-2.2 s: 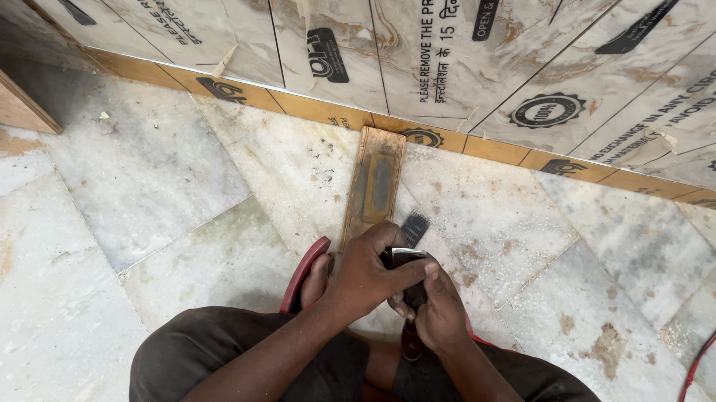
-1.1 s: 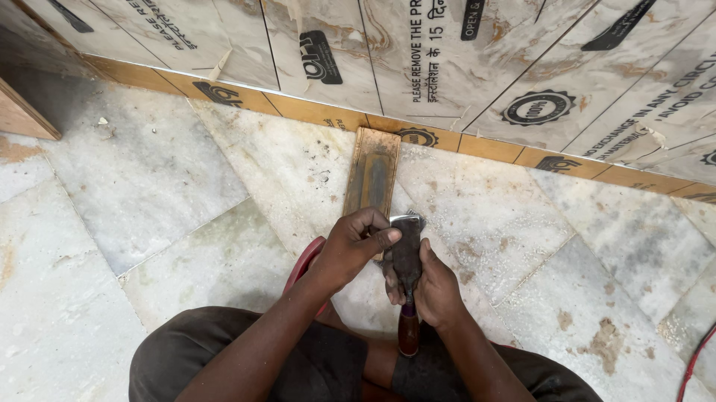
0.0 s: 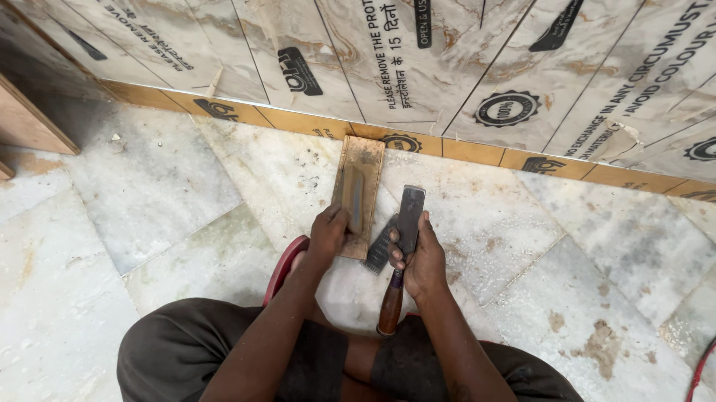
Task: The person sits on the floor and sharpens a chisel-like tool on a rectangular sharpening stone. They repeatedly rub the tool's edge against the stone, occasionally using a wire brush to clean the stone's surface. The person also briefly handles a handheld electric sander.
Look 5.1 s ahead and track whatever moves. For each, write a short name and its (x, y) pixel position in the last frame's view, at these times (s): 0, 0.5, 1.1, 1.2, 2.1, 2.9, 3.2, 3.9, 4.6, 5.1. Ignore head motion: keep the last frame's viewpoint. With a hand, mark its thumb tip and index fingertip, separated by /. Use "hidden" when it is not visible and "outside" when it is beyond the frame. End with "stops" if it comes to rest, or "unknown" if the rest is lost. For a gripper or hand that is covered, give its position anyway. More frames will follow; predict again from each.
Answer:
wide chisel with brown wooden handle: (402, 259) (399, 260) (393, 257) (391, 258) (412, 225) (419, 233) (416, 221) (420, 221) (417, 251) (418, 231)
left hand: (348, 212)/(353, 218) (336, 220)/(335, 202) (328, 224)/(330, 209) (325, 225)/(329, 198) (338, 229)/(347, 186) (335, 240)/(345, 212) (343, 234)/(348, 213) (342, 237)/(351, 203) (339, 256)/(349, 209) (341, 241)/(348, 205)
right hand: (428, 212)/(401, 221) (398, 215)/(390, 219) (372, 221)/(383, 203) (366, 221)/(377, 202) (367, 225)/(358, 206) (361, 223)/(356, 205) (360, 218)/(355, 199) (363, 219)/(363, 205) (360, 231)/(363, 213) (361, 225)/(362, 207)

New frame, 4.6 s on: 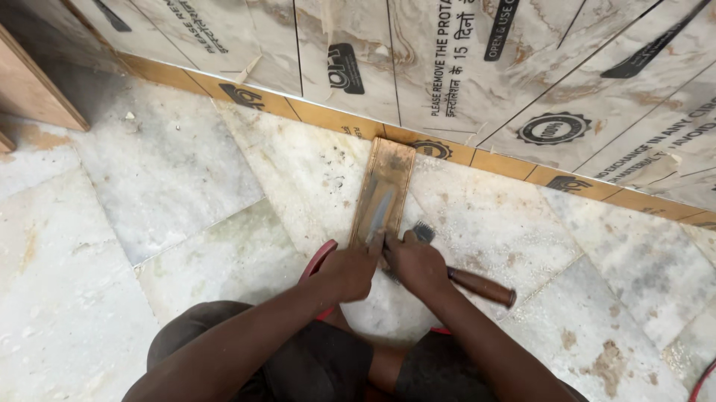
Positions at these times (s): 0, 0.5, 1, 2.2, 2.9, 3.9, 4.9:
wide chisel with brown wooden handle: (446, 271) (447, 250) (448, 240) (451, 256) (449, 264) (449, 242) (448, 257)
left hand: (364, 269)/(378, 221) (364, 253)/(374, 216) (375, 239)/(382, 199) (373, 268)/(384, 228) (371, 274)/(384, 230) (378, 252)/(382, 229) (369, 273)/(381, 225)
right hand: (388, 246)/(391, 226) (389, 239)/(390, 220) (390, 224)/(395, 213) (395, 237)/(391, 223) (392, 243)/(390, 226) (394, 234)/(392, 219) (397, 232)/(395, 215)

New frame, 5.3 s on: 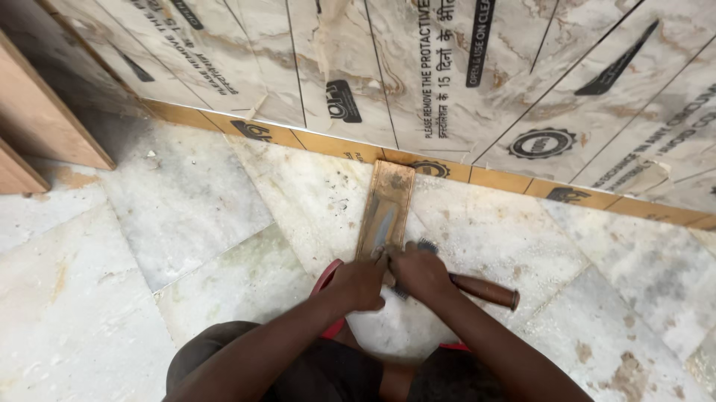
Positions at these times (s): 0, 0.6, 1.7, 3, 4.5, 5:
left hand: (378, 296)/(384, 247) (377, 283)/(382, 242) (369, 295)/(379, 249) (367, 287)/(378, 254) (370, 282)/(379, 245) (365, 294)/(372, 265)

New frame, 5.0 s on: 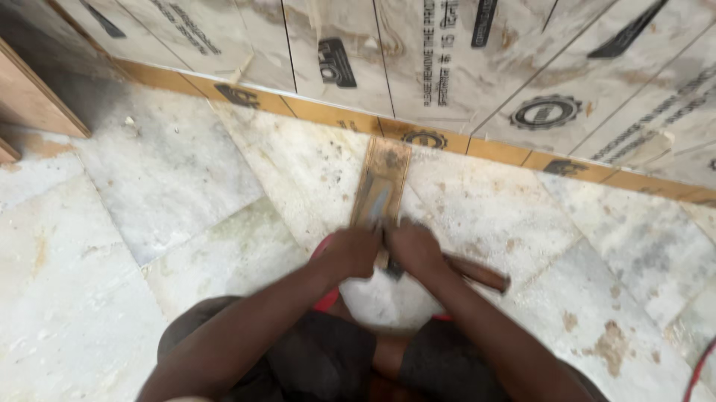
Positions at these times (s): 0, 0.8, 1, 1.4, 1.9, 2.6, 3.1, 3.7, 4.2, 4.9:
wide chisel with brown wooden handle: (444, 258) (444, 266) (447, 245) (445, 244) (444, 251) (445, 249) (446, 264) (452, 261) (452, 345) (457, 370)
left hand: (362, 265)/(370, 237) (365, 266)/(378, 226) (368, 251)/(381, 213) (372, 242)/(380, 218) (368, 251)/(378, 219) (371, 253)/(376, 229) (366, 267)/(375, 229) (399, 240)/(388, 208) (443, 296)/(439, 292) (477, 351)/(467, 343)
right hand: (391, 233)/(388, 217) (393, 233)/(392, 217) (392, 232)/(392, 216) (391, 229)/(392, 214) (390, 231)/(390, 218) (390, 239)/(390, 225) (391, 242)/(393, 232) (458, 216)/(434, 214) (477, 283)/(427, 294) (487, 303)/(435, 312)

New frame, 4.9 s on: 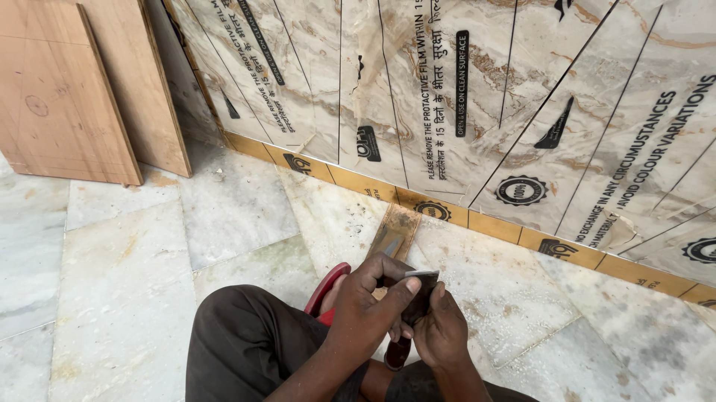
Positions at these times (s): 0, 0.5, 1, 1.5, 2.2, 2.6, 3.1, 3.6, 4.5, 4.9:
wide chisel with brown wooden handle: (408, 318) (405, 321) (403, 325) (444, 298) (437, 298) (432, 297) (424, 298) (408, 290) (401, 293) (401, 298)
left hand: (413, 280)/(412, 285) (403, 279)/(399, 282) (396, 273)/(390, 278) (487, 397)/(454, 393) (439, 382)/(438, 369) (459, 356)/(447, 354) (383, 245)/(386, 242) (389, 246)/(389, 246) (388, 247)/(387, 248) (385, 254)/(384, 254)
right hand: (443, 284)/(404, 288) (435, 280)/(398, 288) (429, 276)/(391, 285) (485, 261)/(440, 261) (478, 259)/(436, 261) (472, 257)/(430, 261) (458, 253)/(424, 260) (439, 255)/(407, 262) (420, 256)/(390, 270) (417, 257)/(389, 277)

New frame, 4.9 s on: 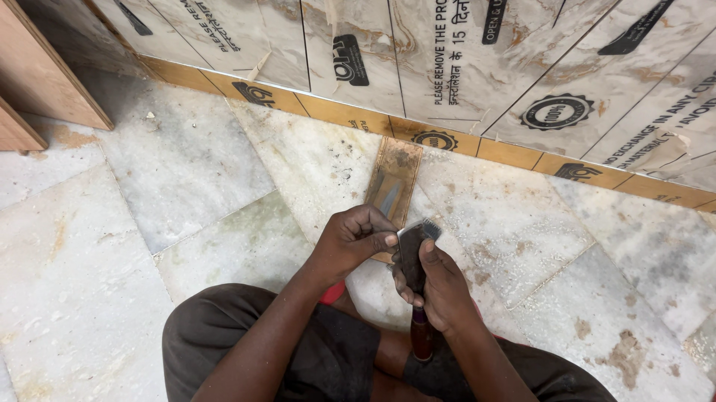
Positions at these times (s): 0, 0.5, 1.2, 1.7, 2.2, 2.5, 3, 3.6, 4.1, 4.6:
wide chisel with brown wooden handle: (418, 290) (421, 286) (419, 285) (439, 261) (449, 254) (446, 251) (446, 256) (444, 243) (447, 223) (447, 228)
left hand: (393, 238)/(391, 236) (367, 234)/(378, 238) (392, 238)/(394, 236) (346, 201)/(359, 203) (381, 248)/(374, 232) (384, 263)/(388, 233) (386, 263)/(386, 232) (383, 238)/(385, 209) (386, 229)/(385, 211) (386, 236)/(385, 218)
right hand: (434, 236)/(398, 259) (440, 238)/(404, 260) (442, 241)/(401, 260) (434, 217)/(418, 221) (392, 240)/(391, 220) (395, 237)/(391, 220) (395, 240)/(384, 221) (396, 219)/(388, 201) (396, 211)/(387, 197) (396, 216)/(391, 205)

